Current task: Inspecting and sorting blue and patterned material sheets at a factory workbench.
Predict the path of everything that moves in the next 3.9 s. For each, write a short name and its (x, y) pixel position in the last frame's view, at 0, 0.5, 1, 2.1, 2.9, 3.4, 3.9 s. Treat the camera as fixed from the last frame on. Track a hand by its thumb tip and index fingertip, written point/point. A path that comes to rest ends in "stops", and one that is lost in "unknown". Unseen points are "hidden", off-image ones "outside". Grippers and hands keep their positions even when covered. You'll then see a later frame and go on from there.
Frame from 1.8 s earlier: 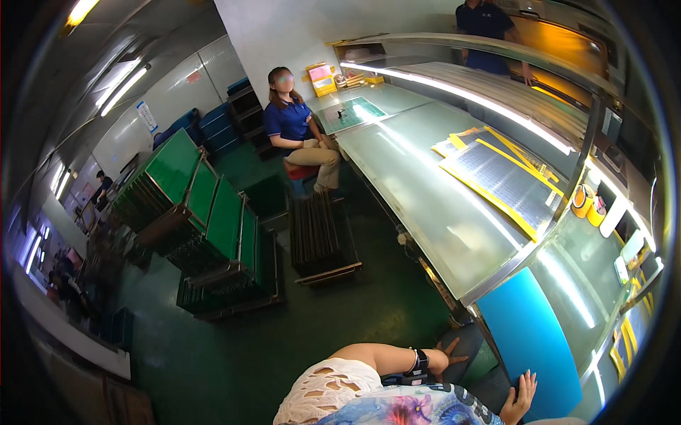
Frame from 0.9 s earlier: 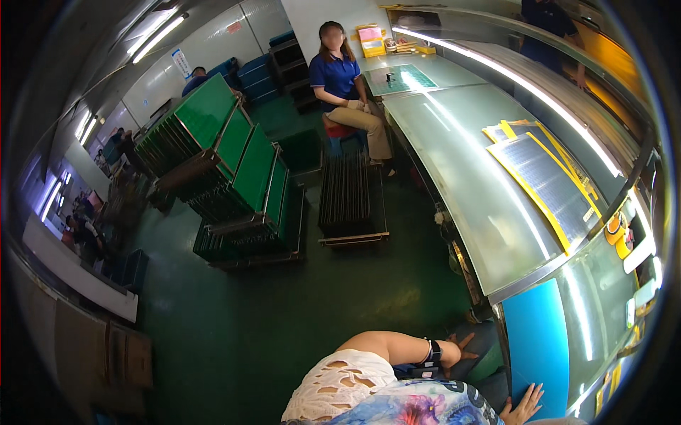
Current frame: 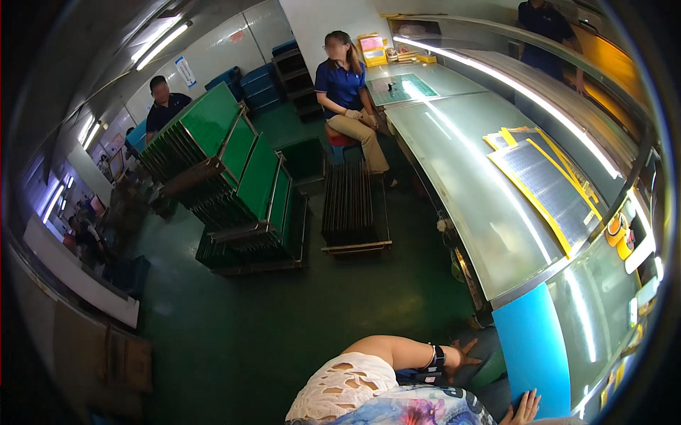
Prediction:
blue rectangular panel: (536, 350) (536, 351) (537, 348) (539, 367) (537, 373) (536, 344) (536, 344)
right hand: (514, 406)/(529, 391) (512, 405)/(530, 388) (515, 405)/(532, 388) (513, 411)/(528, 395) (510, 402)/(524, 391) (526, 392)/(530, 390) unknown

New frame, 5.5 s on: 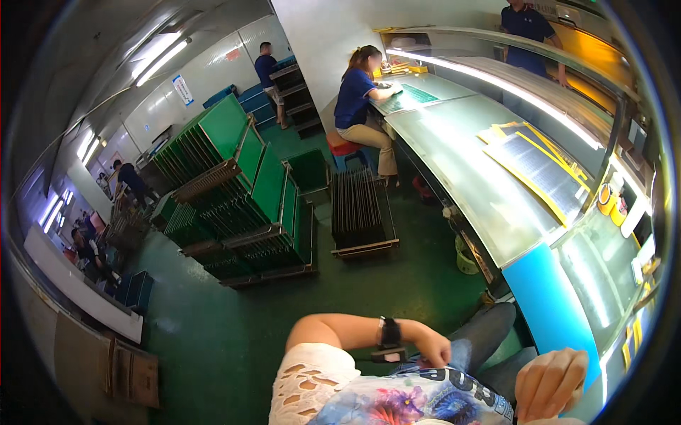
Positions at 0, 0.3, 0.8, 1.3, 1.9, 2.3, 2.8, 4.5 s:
left hand: (441, 373)/(430, 370) (472, 363)/(463, 358) (477, 356)/(464, 355) (479, 357)/(465, 357) (478, 358)/(464, 357) (478, 358)/(464, 357) (478, 357)/(463, 357) (471, 356)/(454, 356)
right hand: outside (572, 396)/(568, 394) (566, 288)/(554, 309) (541, 248)/(448, 308) (552, 254)/(498, 300) (547, 248)/(513, 295) (551, 257)/(503, 311) unknown

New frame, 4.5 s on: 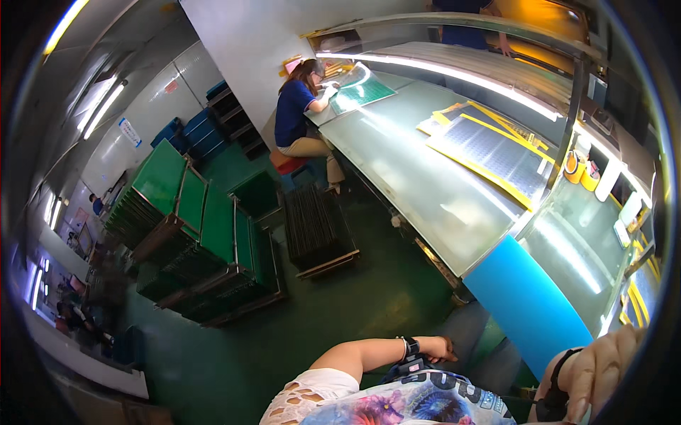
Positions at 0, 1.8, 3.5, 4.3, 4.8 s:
left hand: (456, 359)/(439, 361) (465, 359)/(447, 360) (469, 365)/(452, 363) stops

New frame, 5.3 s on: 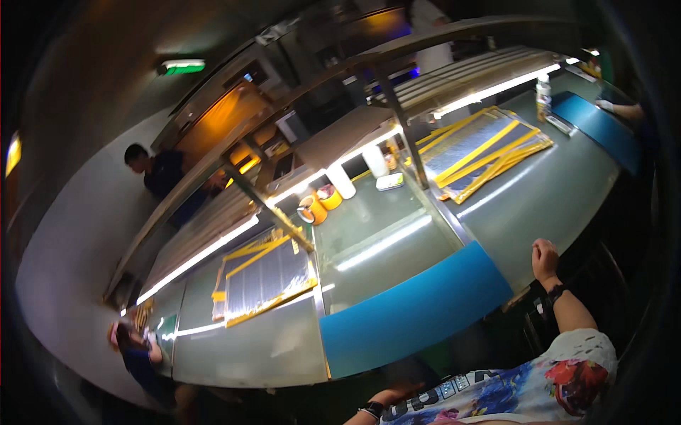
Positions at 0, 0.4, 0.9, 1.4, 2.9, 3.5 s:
blue rectangular panel: hidden hidden (459, 84) (445, 100) (516, 224) (545, 213)
clear patterned film with black border: hidden hidden (459, 84) (444, 100) (516, 224) (545, 213)
left hand: (424, 383)/(412, 392) (423, 383)/(415, 390) (440, 367)/(433, 372) (430, 362)/(422, 369) (503, 352)/(496, 348) (508, 335)/(502, 334)
right hand: (538, 248)/(538, 246) (540, 251)/(539, 250) (522, 128)/(513, 142) (464, 109)/(459, 111) (544, 309)/(544, 287) (621, 227)/(617, 221)

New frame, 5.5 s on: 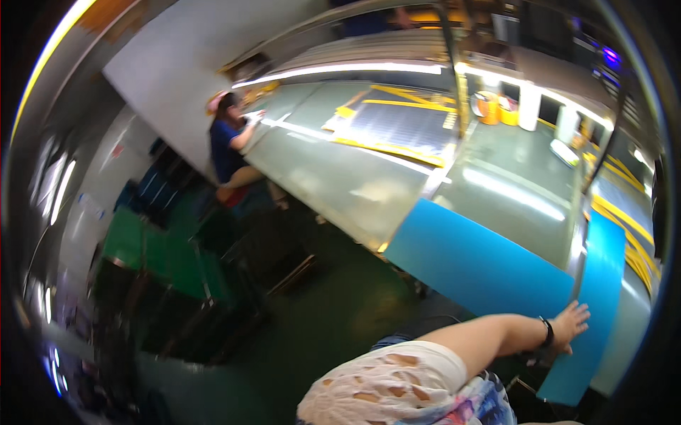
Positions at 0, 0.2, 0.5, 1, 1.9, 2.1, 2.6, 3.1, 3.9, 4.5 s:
blue rectangular panel: (484, 263) (484, 263) (484, 263) (484, 263) (484, 263) (484, 263) (484, 263) (484, 263) (484, 263) (484, 280)
clear patterned film with black border: hidden (595, 327) (552, 300) (500, 273) (493, 271) (481, 272) (485, 273) (485, 273) (487, 275) (487, 280)
left hand: (573, 355)/(588, 327) (574, 290)/(579, 293) (492, 209)/(523, 226) (391, 241)/(391, 240) (384, 240)/(382, 239) (381, 249)/(375, 249) (385, 252)/(381, 241) (383, 252)/(394, 244) (426, 215)/(423, 194) (435, 272)/(439, 246)

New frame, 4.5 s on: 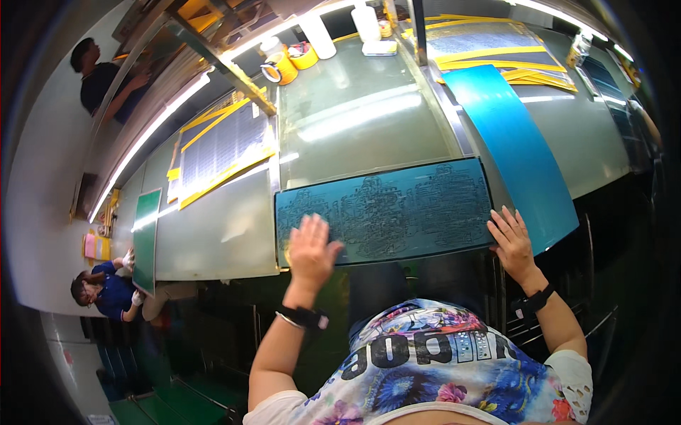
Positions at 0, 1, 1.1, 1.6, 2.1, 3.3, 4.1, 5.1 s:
blue rectangular panel: (384, 215) (390, 208) (392, 208) (390, 199) (404, 194) (417, 193) stops
clear patterned film with black border: hidden hidden hidden hidden hidden (516, 136) (481, 151) (388, 200)
left hand: (337, 246)/(320, 224) (308, 252)/(314, 239) (308, 249)/(313, 238) (302, 185)/(294, 187) (393, 237)/(393, 187) (489, 193)/(488, 169) (415, 126)/(439, 122) (274, 213)/(278, 214)
right hand: (497, 247)/(493, 224) (505, 232)/(504, 228) (507, 232)/(507, 228) (538, 150)/(548, 129) (568, 217)/(560, 213) (574, 200)/(571, 203) (605, 219)/(604, 207) (496, 216)/(502, 218)

